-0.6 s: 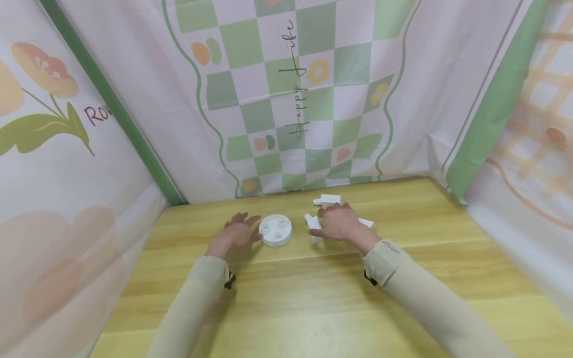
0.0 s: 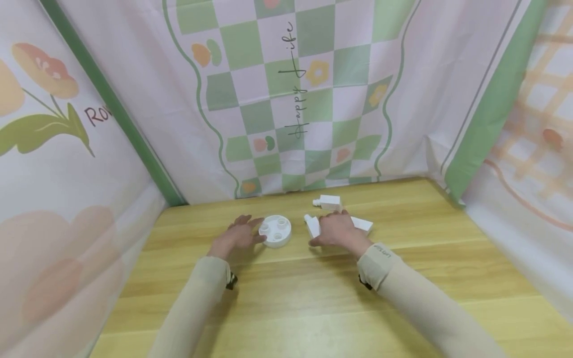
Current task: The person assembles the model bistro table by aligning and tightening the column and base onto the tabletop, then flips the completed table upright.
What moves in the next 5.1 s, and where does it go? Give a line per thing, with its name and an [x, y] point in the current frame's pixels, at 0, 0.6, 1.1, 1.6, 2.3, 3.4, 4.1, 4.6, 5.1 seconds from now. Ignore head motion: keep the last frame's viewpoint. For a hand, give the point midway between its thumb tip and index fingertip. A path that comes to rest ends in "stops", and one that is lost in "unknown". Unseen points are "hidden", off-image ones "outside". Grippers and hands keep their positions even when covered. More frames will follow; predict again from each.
white block leg with threaded tip: [313, 226] [312, 225] [311, 217] [307, 216] [298, 217] [280, 226] [271, 228] stops
right hand: [329, 238] [336, 230] [328, 217] [322, 212] [312, 211] [291, 222] [283, 225] [282, 222] [284, 220]

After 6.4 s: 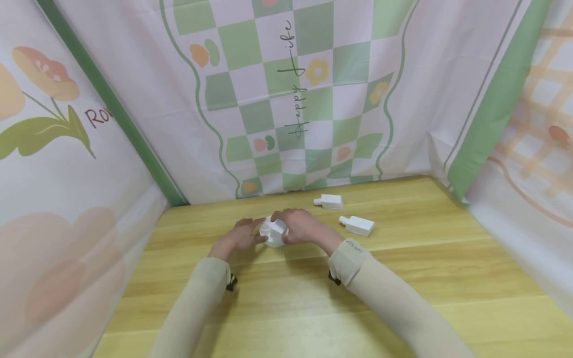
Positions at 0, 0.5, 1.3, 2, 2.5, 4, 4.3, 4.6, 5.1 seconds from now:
right hand: [290, 230] [286, 231] [285, 222] [292, 227] [291, 231] [306, 226] [316, 222] [328, 219] [340, 219]

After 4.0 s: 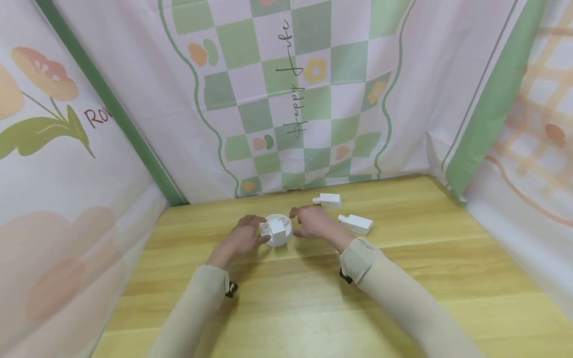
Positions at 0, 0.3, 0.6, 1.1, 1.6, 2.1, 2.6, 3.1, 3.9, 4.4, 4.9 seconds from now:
round white disc with sockets: [277, 229] [276, 229] [277, 229] [280, 228] [286, 228] [289, 228] stops
white block leg with threaded tip: [357, 224] [357, 224] [357, 224] [357, 224] [357, 224] [357, 224] [353, 225] [352, 224] [344, 210] [341, 208] [336, 207]
right hand: [305, 225] [315, 221] [327, 218] [338, 218] [347, 218] [356, 216] [365, 219] [377, 229] [361, 209] [355, 202] [349, 203]

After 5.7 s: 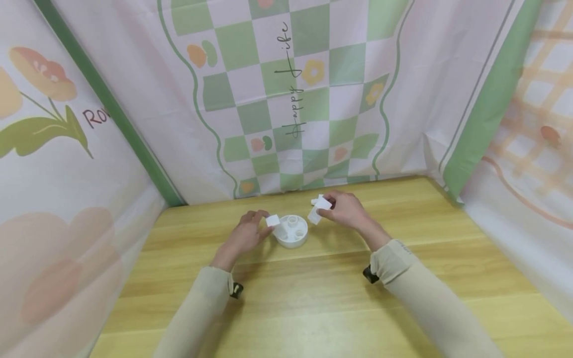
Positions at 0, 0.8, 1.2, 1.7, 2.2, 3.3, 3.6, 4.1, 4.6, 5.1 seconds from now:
white block leg with threaded tip: [319, 210] [304, 217] [302, 221] [300, 222] [300, 228] [294, 224] [294, 225] [299, 222] [302, 224] [300, 229]
right hand: [332, 206] [316, 215] [312, 218] [313, 218] [314, 226] [307, 223] [304, 219] [312, 219] [314, 221] [312, 225]

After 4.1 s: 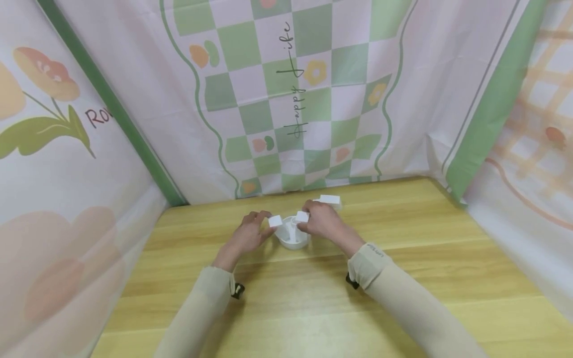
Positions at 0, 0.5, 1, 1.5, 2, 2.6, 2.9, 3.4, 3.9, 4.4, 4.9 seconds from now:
white block leg with threaded tip: [278, 226] [279, 226] [278, 225] [278, 226] [278, 225] [277, 223] [277, 223] [274, 217] [273, 213] stops
white block leg with threaded tip: [301, 223] [303, 225] [301, 229] [301, 229] [301, 228] [302, 226] [302, 226] [294, 229] [289, 228] stops
left hand: [285, 221] [285, 221] [285, 221] [285, 221] [284, 220] [285, 223] [287, 223] [281, 216] [280, 210] [283, 225] [301, 229]
right hand: [314, 219] [315, 222] [314, 226] [315, 226] [315, 226] [327, 220] [331, 216] [334, 216] [334, 218] [331, 217] [337, 215]

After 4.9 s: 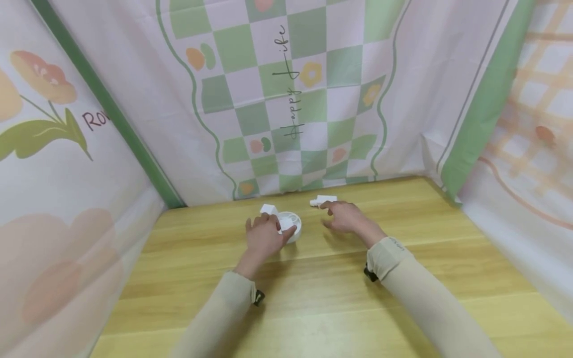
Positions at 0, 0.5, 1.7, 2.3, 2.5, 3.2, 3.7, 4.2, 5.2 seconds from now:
white block leg with threaded tip: [269, 211] [270, 210] [279, 205] stops
white block leg with threaded tip: [286, 226] [285, 224] [274, 222] stops
white block leg with threaded tip: [325, 200] [325, 200] [326, 201] [325, 201] [325, 201] [325, 200] [326, 201] [321, 201] [303, 206]
left hand: [299, 229] [296, 229] [283, 222] stops
right hand: [334, 215] [337, 214] [346, 203] [346, 203] [345, 204] [343, 202] [338, 195] [335, 194] [316, 199]

